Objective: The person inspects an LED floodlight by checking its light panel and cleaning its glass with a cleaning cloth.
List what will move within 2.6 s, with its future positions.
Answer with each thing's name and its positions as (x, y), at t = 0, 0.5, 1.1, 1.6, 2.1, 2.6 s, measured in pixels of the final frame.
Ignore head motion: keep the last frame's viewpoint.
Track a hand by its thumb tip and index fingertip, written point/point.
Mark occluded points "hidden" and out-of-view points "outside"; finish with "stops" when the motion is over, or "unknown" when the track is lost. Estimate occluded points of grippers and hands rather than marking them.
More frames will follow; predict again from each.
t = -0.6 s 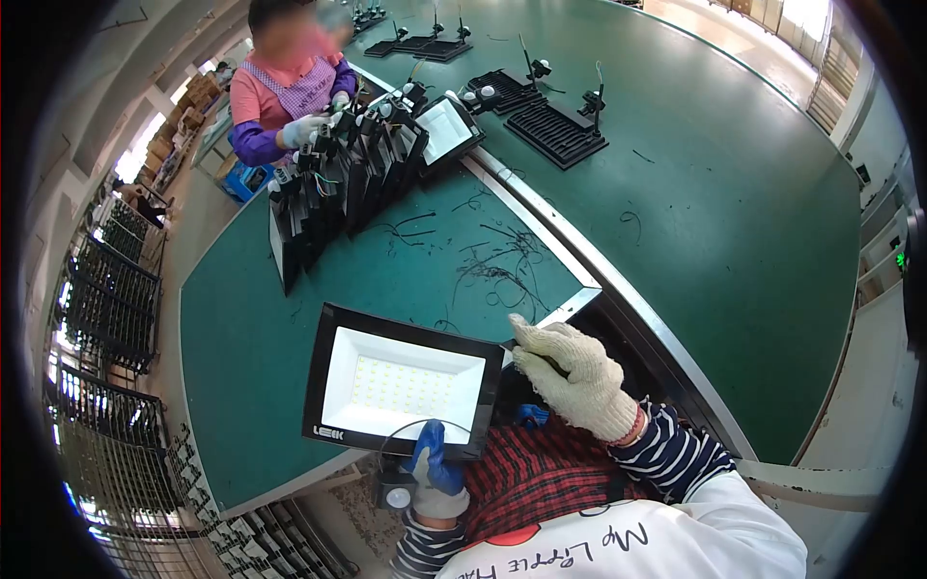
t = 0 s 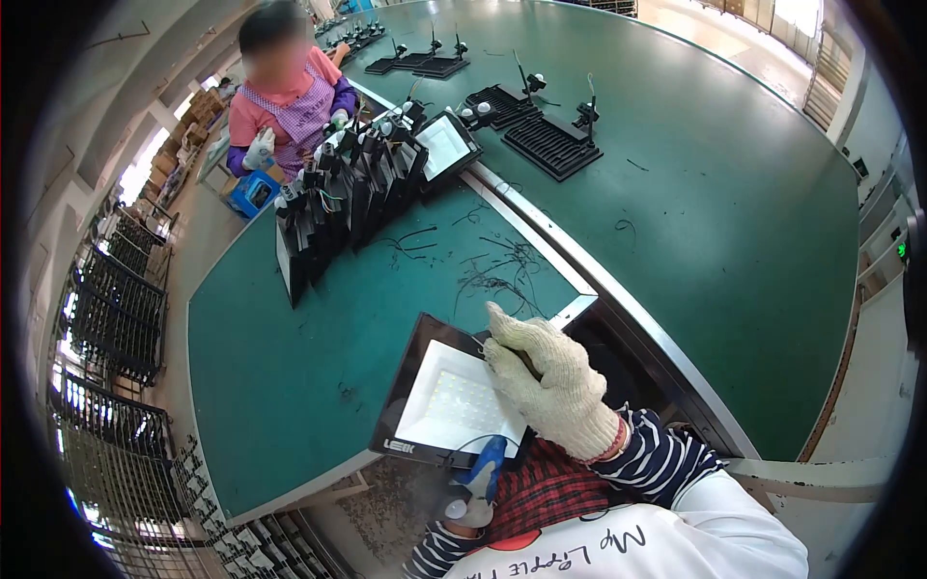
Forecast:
black LED floodlight: (453, 397) (481, 402) (491, 407) (465, 410) (470, 421) (468, 432)
small grey cleaning cloth: (524, 362) (526, 342) (540, 349) (536, 312) (523, 321) (538, 309)
left hand: (475, 444)/(489, 421) (505, 441)/(520, 419) (495, 480)/(513, 455) (464, 478)/(471, 450) (449, 482)/(459, 463) (441, 479)/(450, 457)
right hand: (493, 355)/(492, 318) (486, 333)/(485, 302) (503, 340)/(502, 306) (514, 337)/(513, 257) (510, 345)/(488, 278) (526, 303)/(508, 252)

